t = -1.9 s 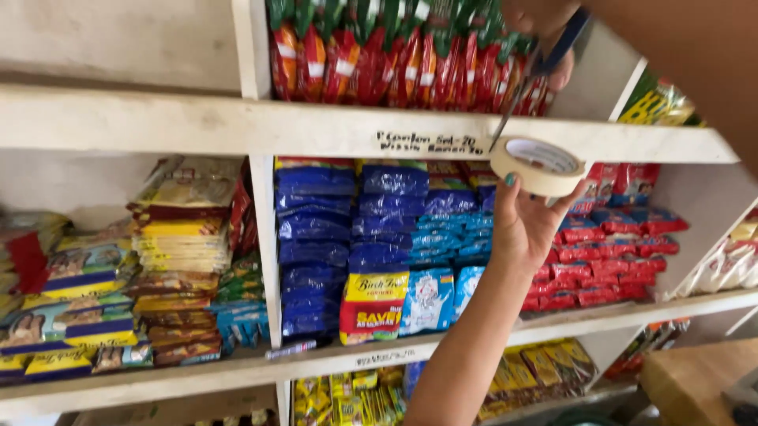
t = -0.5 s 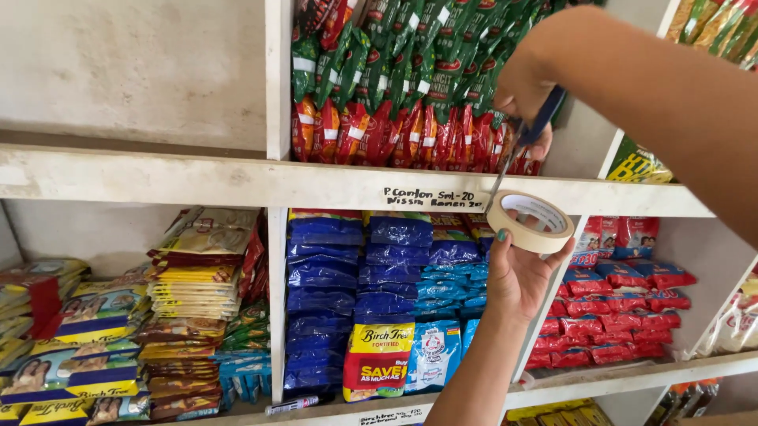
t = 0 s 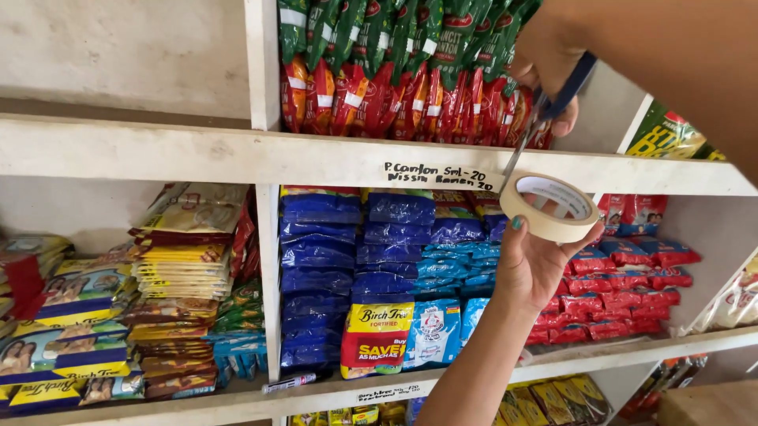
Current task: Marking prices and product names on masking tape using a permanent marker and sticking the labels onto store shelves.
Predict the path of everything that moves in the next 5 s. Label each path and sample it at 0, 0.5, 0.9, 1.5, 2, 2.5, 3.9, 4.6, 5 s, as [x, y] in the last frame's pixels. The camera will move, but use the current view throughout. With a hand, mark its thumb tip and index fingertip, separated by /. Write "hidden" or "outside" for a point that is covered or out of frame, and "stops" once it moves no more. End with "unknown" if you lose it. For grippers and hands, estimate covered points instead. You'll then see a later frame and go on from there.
roll of masking tape: [550, 206] [548, 209] [549, 209] [548, 216] [487, 293] [374, 194] outside outside outside
dark-handled scissors: [533, 115] [533, 120] [532, 123] [556, 135] [574, 144] outside outside [511, 250] [523, 237]
left hand: [521, 221]/[545, 184] [524, 223]/[547, 186] [524, 225]/[550, 188] [522, 232]/[547, 202] [492, 326]/[496, 306] [419, 219]/[407, 219] outside outside outside

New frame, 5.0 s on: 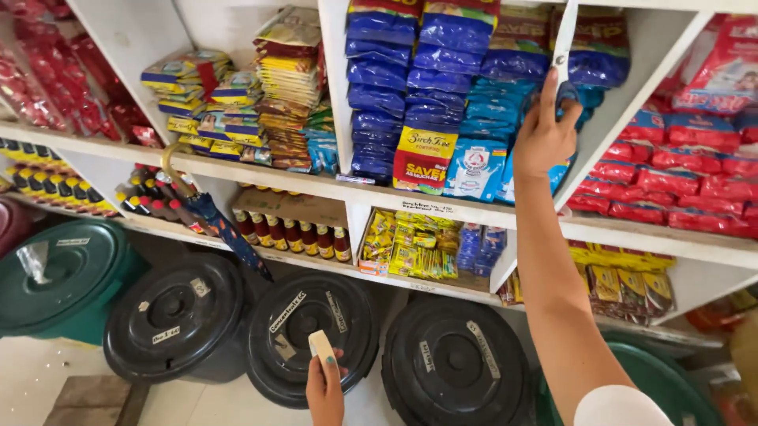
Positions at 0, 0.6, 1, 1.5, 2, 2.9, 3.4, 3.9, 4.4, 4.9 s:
roll of masking tape: [323, 351] [296, 379] [279, 418] [312, 374] [290, 343] [393, 366] [466, 370] [570, 366] [589, 372] [594, 328]
dark-handled scissors: [560, 62] [456, 351] [459, 360] [461, 356] [461, 356] [461, 356] [461, 356] hidden hidden hidden
black and white permanent marker: [356, 180] [356, 180] [356, 180] [356, 180] [359, 175] [421, 338] [511, 310] [604, 311] [637, 306] outside
black marker cap: hidden hidden hidden hidden hidden hidden hidden [561, 334] [601, 343] [546, 273]
left hand: [328, 358]/[333, 351] [278, 376]/[294, 382] [251, 416]/[270, 424] [289, 370]/[297, 362] [258, 342]/[270, 340] [386, 374]/[368, 316] [460, 348]/[456, 331] [579, 336]/[568, 315] [598, 340]/[593, 325] [553, 287]/[561, 290]
right hand: [538, 106]/[550, 76] [458, 362]/[462, 349] [461, 378]/[461, 365] [378, 228]/[377, 211] [358, 178]/[358, 170] [396, 352]/[392, 346] [495, 311]/[476, 317] [575, 312]/[577, 323] [641, 296]/[626, 315] outside

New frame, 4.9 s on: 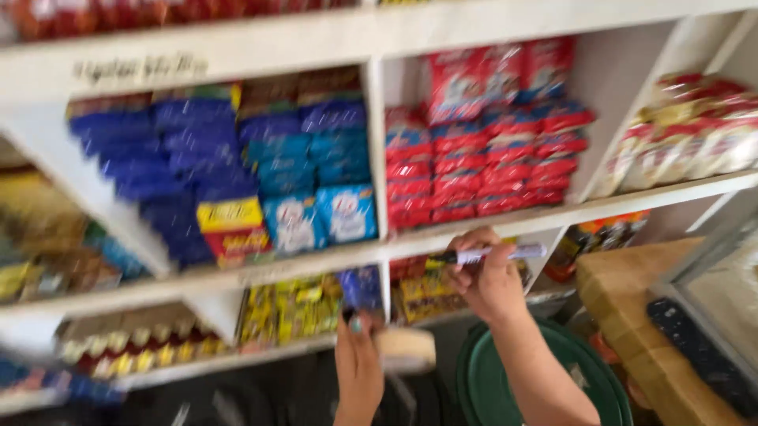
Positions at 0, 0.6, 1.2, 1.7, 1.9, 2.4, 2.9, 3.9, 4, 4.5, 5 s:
roll of masking tape: [404, 349] [378, 358] [376, 369] [366, 373] stops
black and white permanent marker: [491, 253] [436, 306] [435, 322] [431, 339] [429, 341] [431, 333] [428, 350] [435, 340] [434, 336] [436, 326] [433, 337]
black marker cap: [349, 316] [326, 370] [326, 391] [332, 407] [332, 408] [331, 410] [332, 413] [324, 422] [324, 422] [317, 425] outside
left hand: [358, 328]/[370, 324] [357, 362]/[341, 356] [353, 368]/[333, 372] [354, 377]/[334, 383] [354, 378]/[334, 384] [354, 378]/[335, 384] [352, 379]/[332, 385] [349, 385]/[329, 395] [348, 386]/[329, 395] [345, 390]/[327, 400] [342, 392]/[324, 403]
right hand: [511, 246]/[473, 248] [413, 329]/[418, 320] [404, 356]/[414, 337] [391, 364]/[411, 355] [387, 363]/[408, 355] [393, 354]/[417, 353] [387, 364]/[409, 361] [393, 358]/[413, 356] [394, 358]/[415, 356] [400, 349]/[418, 345] [390, 357]/[413, 355]

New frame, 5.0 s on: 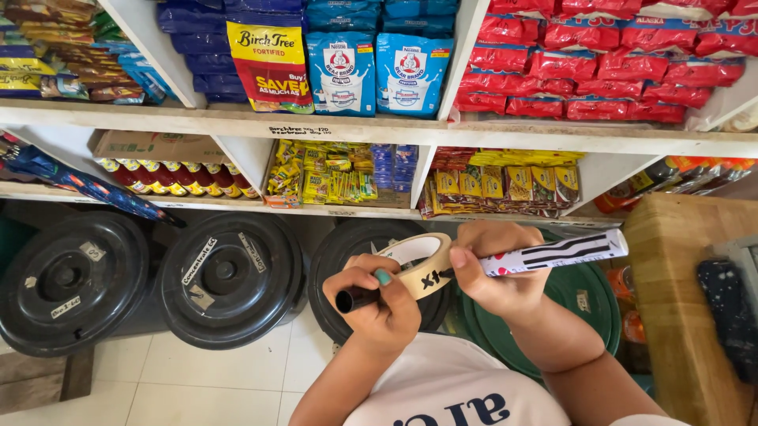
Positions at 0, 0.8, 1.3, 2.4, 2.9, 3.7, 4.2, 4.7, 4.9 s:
black and white permanent marker: [539, 257] [548, 251] [539, 258] [550, 227] [533, 241] [531, 246] [546, 246] [535, 245] [533, 247]
black marker cap: [355, 298] [341, 294] [344, 299] [340, 266] [335, 269] [334, 270] stops
left hand: [388, 271]/[369, 276] [374, 273]/[356, 276] [377, 277]/[358, 281] [371, 248]/[356, 252] [366, 251]/[351, 254] [366, 253]/[349, 255] [360, 251]/[345, 253] stops
right hand: [453, 254]/[482, 260] [464, 253]/[490, 256] [453, 255]/[481, 261] [468, 226]/[494, 235] [450, 232]/[478, 239] [449, 234]/[476, 244] [457, 241]/[481, 252] [454, 234]/[476, 239] [451, 237]/[477, 245]

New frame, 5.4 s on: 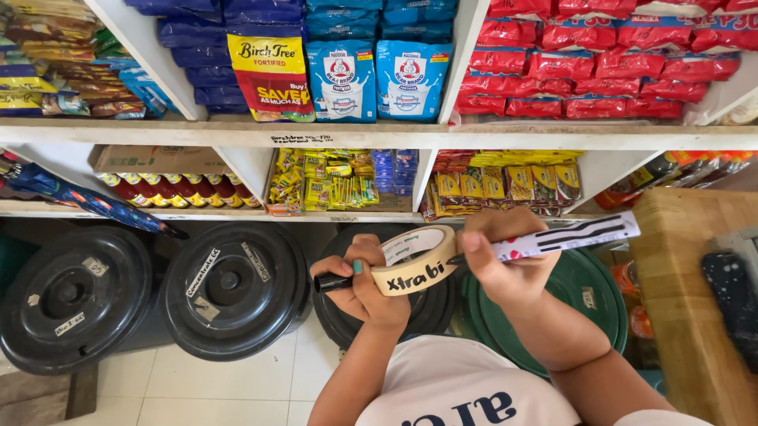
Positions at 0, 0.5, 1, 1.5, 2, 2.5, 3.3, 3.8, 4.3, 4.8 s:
black and white permanent marker: [546, 243] [546, 244] [547, 250] [549, 255] [541, 271] [541, 225] [551, 267] [529, 267] [535, 268] [527, 283]
black marker cap: [333, 282] [334, 282] [334, 284] [333, 286] [333, 288] [346, 257] [370, 297] [379, 304] [378, 305] [371, 303]
left hand: [364, 262]/[349, 265] [363, 261]/[350, 266] [364, 264]/[349, 266] [364, 264]/[348, 268] [362, 265]/[348, 269] [376, 246]/[361, 246] [448, 269]/[391, 277] [448, 271]/[397, 283] stops
right hand: [466, 240]/[490, 245] [465, 236]/[489, 245] [464, 242]/[489, 249] [466, 245]/[492, 256] [455, 253]/[483, 263] [489, 211]/[498, 205] [467, 261]/[496, 245] [449, 244]/[476, 255] [454, 238]/[479, 252] [444, 251]/[472, 263]

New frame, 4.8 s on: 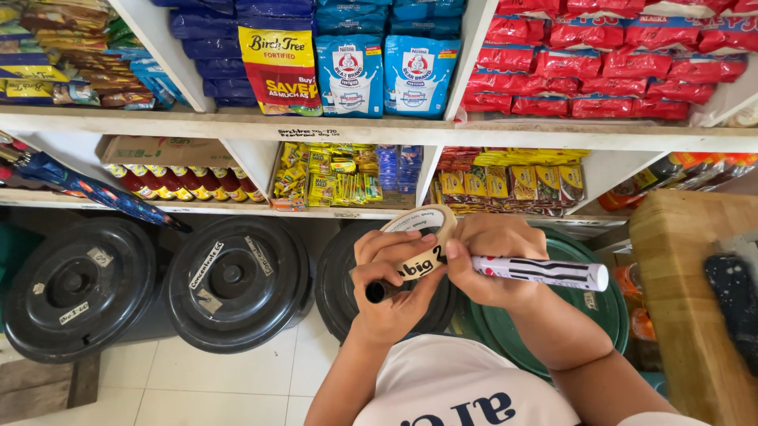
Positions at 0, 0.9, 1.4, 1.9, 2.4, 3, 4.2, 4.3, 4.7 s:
roll of masking tape: [418, 240] [423, 248] [424, 248] [424, 249] [424, 249] [431, 251] [312, 260] [306, 262] [264, 286]
black and white permanent marker: [529, 271] [547, 241] [545, 246] [540, 253] [543, 254] [535, 200] [400, 222] [389, 218] [420, 92]
black marker cap: [375, 291] [372, 289] [369, 290] [371, 292] [369, 289] [388, 271] [368, 247] [358, 241] hidden
left hand: [447, 262]/[398, 271] [451, 269]/[390, 272] [450, 271]/[388, 273] [450, 272]/[389, 273] [449, 270]/[390, 270] [452, 269]/[404, 258] [356, 258]/[354, 242] [347, 255]/[346, 241] [274, 277]/[234, 253]
right hand: [448, 240]/[476, 251] [465, 233]/[489, 245] [463, 230]/[489, 242] [458, 237]/[486, 245] [462, 235]/[491, 248] [497, 216]/[493, 221] [372, 234]/[375, 241] [364, 231]/[366, 235] [410, 109]/[421, 100]

